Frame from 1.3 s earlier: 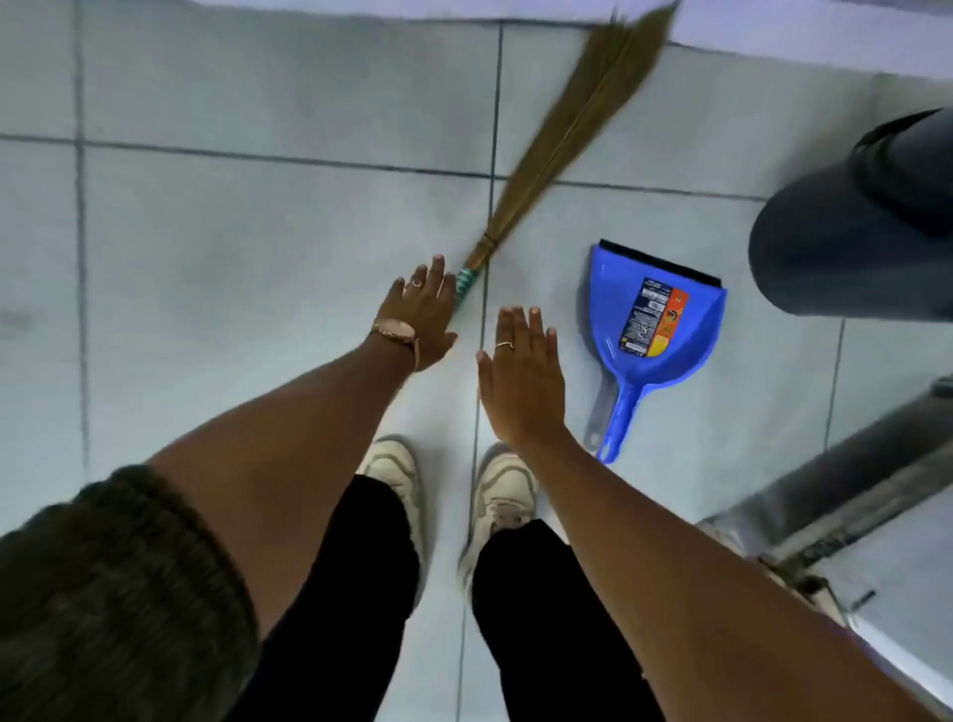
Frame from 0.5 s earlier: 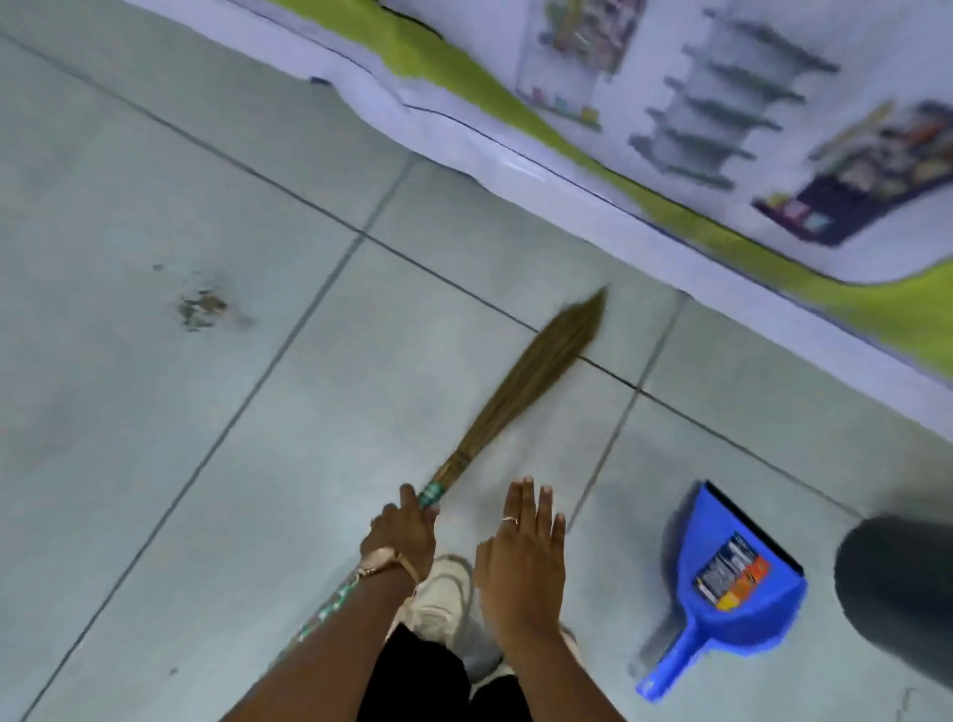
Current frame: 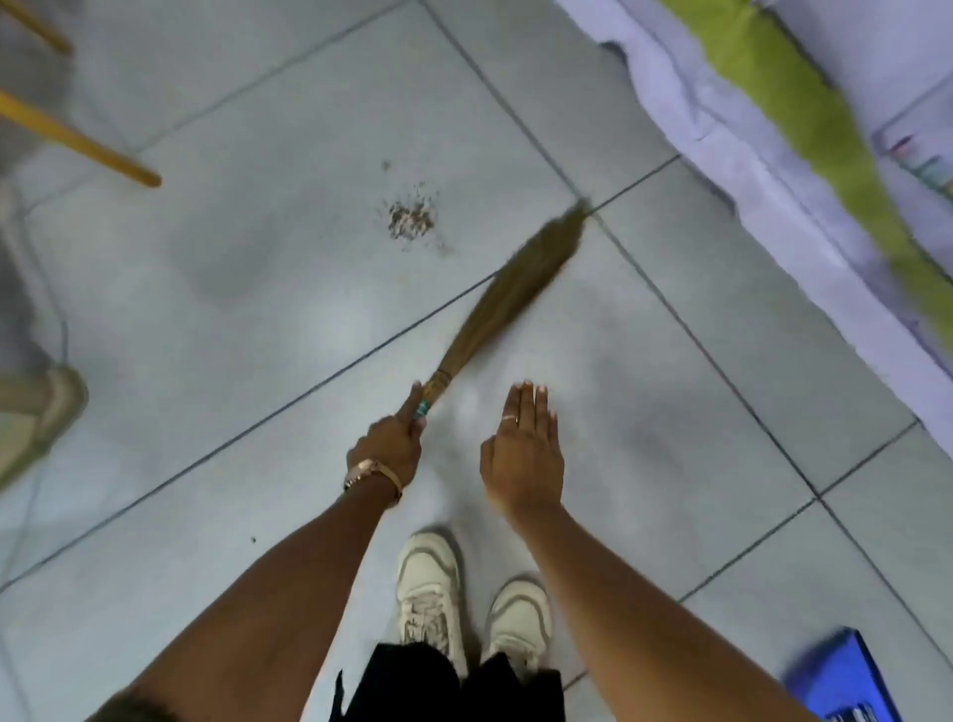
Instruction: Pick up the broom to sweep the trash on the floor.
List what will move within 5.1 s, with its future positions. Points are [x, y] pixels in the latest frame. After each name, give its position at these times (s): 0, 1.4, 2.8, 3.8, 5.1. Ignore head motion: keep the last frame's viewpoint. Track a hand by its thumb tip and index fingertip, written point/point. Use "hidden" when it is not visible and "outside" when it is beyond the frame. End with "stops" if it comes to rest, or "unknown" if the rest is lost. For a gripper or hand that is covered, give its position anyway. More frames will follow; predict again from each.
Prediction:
straw grass broom: [476, 330] [343, 271] [379, 323] [373, 246] [872, 665]
blue plastic dustpan: [849, 700] hidden hidden hidden outside
small pile of brown crumbs: [410, 220] [381, 213] [416, 232] [428, 236] hidden
left hand: [422, 412]/[417, 374] [351, 353]/[333, 324] [398, 432]/[392, 445] [315, 334]/[323, 301] [712, 629]/[673, 591]
right hand: [495, 438]/[524, 386] [431, 310]/[443, 263] [462, 360]/[487, 314] [466, 375]/[494, 331] outside

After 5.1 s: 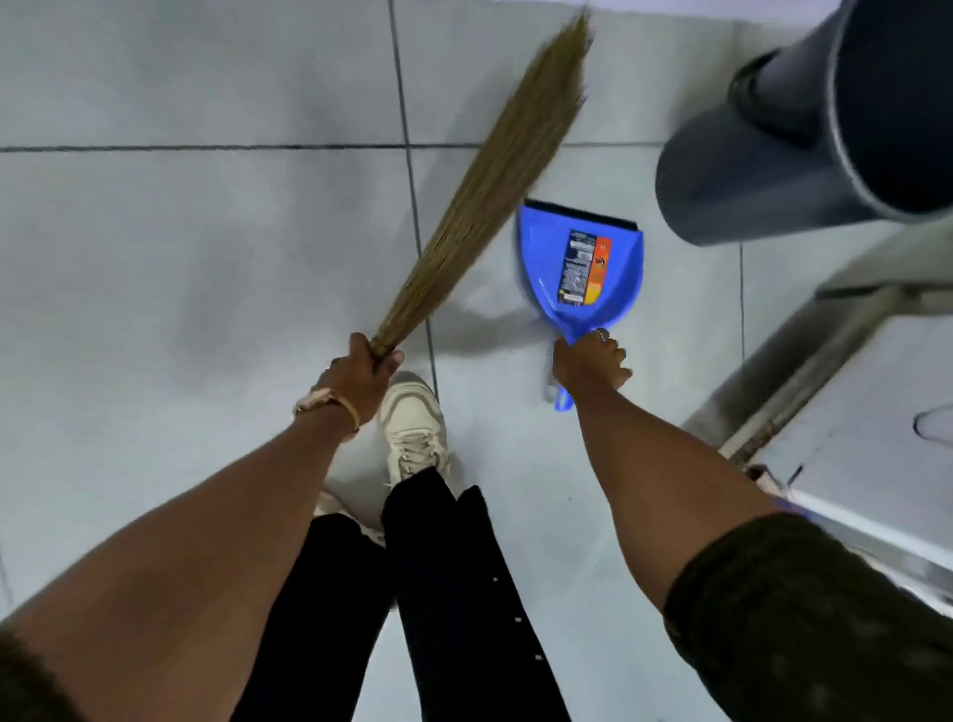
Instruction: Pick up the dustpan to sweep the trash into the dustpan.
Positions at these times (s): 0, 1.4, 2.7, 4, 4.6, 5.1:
straw grass broom: [451, 250] outside outside outside outside outside
blue plastic dustpan: [582, 277] outside outside outside outside outside
left hand: [398, 350]/[366, 359] outside outside outside outside outside
right hand: [564, 339]/[605, 336] outside outside outside outside outside

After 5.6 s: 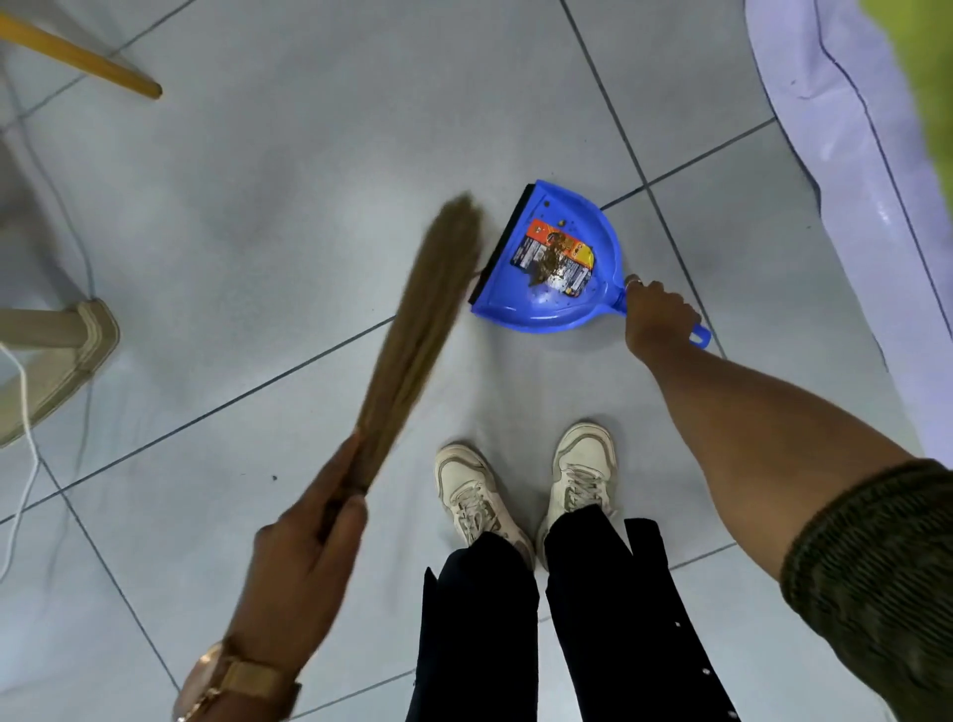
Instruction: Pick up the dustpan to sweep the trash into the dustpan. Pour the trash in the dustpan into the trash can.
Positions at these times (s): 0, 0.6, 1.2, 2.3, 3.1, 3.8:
straw grass broom: [398, 384] [470, 253] hidden outside outside outside
blue plastic dustpan: [557, 262] [724, 389] hidden outside outside outside
small pile of brown crumbs: [548, 259] [721, 366] hidden hidden hidden hidden
left hand: [360, 496]/[366, 436] [414, 428]/[351, 311] unknown
right hand: [646, 324]/[639, 289] [775, 674]/[789, 595] unknown

